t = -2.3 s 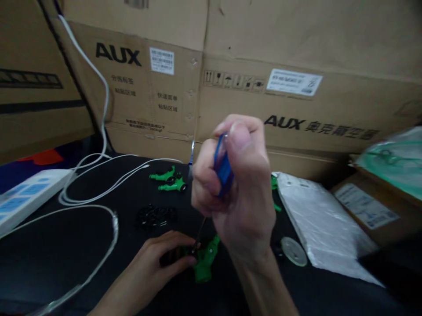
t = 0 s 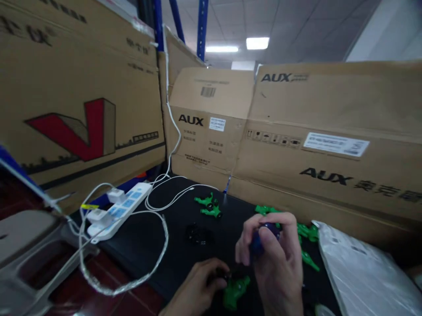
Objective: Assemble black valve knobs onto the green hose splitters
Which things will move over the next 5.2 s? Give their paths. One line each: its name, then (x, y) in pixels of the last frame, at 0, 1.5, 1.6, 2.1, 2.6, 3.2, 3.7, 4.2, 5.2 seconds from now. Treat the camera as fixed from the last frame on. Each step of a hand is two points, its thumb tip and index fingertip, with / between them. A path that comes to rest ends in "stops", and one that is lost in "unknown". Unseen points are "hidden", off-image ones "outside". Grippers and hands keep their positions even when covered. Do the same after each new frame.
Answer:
blue-handled screwdriver: (259, 243) hidden (241, 227) (244, 230) (245, 230) (253, 228) (252, 230) (254, 233) (254, 234)

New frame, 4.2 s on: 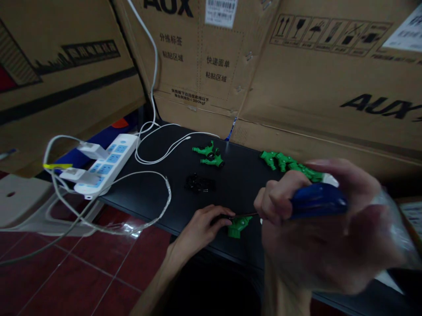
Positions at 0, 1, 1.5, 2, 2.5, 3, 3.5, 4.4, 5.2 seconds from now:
blue-handled screwdriver: (306, 202) (304, 203) (299, 196) (303, 196) (301, 196) (293, 191) (281, 199) (292, 198) (279, 197)
right hand: (347, 184)/(313, 177) (329, 182)/(302, 184) (347, 178)/(297, 176) (333, 185)/(298, 172) (335, 185)/(295, 177) (340, 182)/(301, 171) (289, 178)/(320, 178) (340, 184)/(294, 192) (280, 178)/(258, 183)

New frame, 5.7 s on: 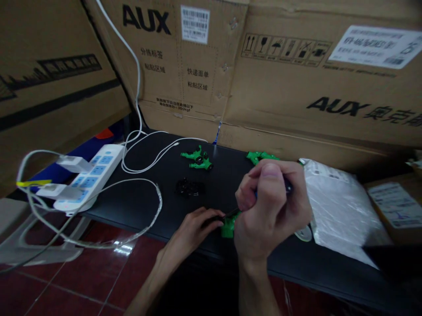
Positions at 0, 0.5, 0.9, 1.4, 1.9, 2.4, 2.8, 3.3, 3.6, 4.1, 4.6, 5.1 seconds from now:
blue-handled screwdriver: (268, 192) (344, 193) (323, 254) (284, 255) (260, 250) (260, 245) (256, 242) (253, 240) (253, 239) (252, 238) (253, 237) (256, 241)
black valve knob: hidden hidden hidden (215, 195) (242, 225) (240, 220) (238, 221) (238, 222) (238, 223) (239, 221) (237, 223) (238, 224)
left hand: (220, 223)/(226, 217) (216, 218)/(222, 204) (203, 193)/(207, 188) (215, 201)/(217, 192) (242, 229)/(244, 220) (238, 224)/(244, 216) (237, 220)/(242, 220) (234, 222)/(240, 218) (235, 229)/(244, 220) (233, 225)/(242, 219) (225, 212)/(229, 206) (199, 198)/(198, 197)
right hand: (264, 164)/(250, 177) (374, 145)/(342, 170) (319, 212)/(300, 230) (280, 233)/(272, 249) (244, 223)/(245, 234) (243, 223)/(241, 224) (238, 222)/(241, 228) (237, 221)/(239, 230) (235, 221)/(240, 231) (236, 219)/(239, 229) (237, 219)/(242, 230) (239, 222)/(241, 233)

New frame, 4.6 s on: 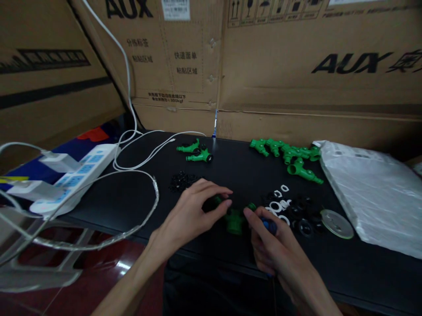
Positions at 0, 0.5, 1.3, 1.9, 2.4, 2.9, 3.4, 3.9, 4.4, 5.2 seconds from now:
blue-handled screwdriver: (269, 232) (274, 237) (296, 247) (356, 216) outside hidden hidden hidden hidden hidden
left hand: (228, 203)/(232, 195) (196, 191)/(196, 191) (241, 194)/(250, 195) (249, 208)/(256, 208) (247, 215)/(259, 216) (247, 215)/(257, 213) (246, 214)/(255, 211) (247, 215)/(254, 211) (247, 215)/(249, 209) (247, 220)/(249, 210)
right hand: (243, 208)/(253, 226) (246, 211)/(253, 230) (273, 204)/(269, 225) (339, 148)/(324, 178) outside unknown

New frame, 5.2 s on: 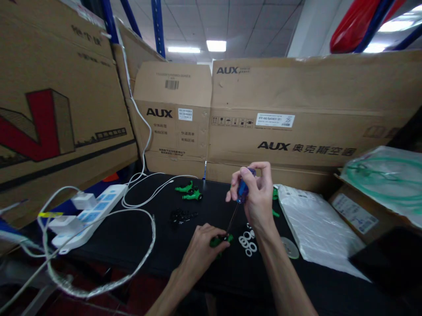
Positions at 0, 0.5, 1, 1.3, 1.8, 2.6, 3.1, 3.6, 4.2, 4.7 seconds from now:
blue-handled screwdriver: (242, 192) (244, 194) (245, 193) (243, 184) (249, 178) (233, 176) (231, 176) (237, 174) stops
right hand: (242, 168)/(249, 171) (250, 171)/(251, 173) (252, 173)/(245, 174) (231, 176)/(245, 175) (240, 173)/(251, 173) (237, 173)/(236, 167) (231, 172)/(236, 166) (228, 173)/(241, 167) (241, 171)/(230, 172) (230, 173)/(239, 169)

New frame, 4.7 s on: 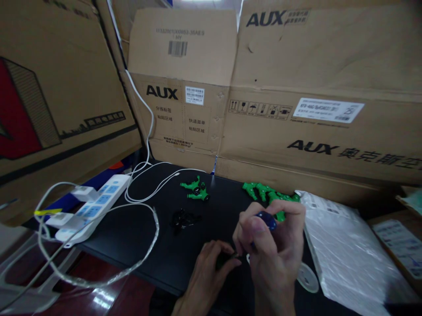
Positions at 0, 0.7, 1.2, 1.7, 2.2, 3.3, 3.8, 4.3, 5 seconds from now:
blue-handled screwdriver: (262, 224) (254, 223) (259, 226) (263, 234) (263, 228) (253, 220) (264, 238) (265, 228) (249, 215)
right hand: (255, 216)/(271, 214) (266, 211)/(247, 208) (277, 212)/(253, 205) (281, 223)/(251, 216) (283, 217)/(252, 212) (246, 200)/(239, 209) (270, 240)/(255, 262) (258, 207)/(250, 208) (242, 192)/(242, 208)

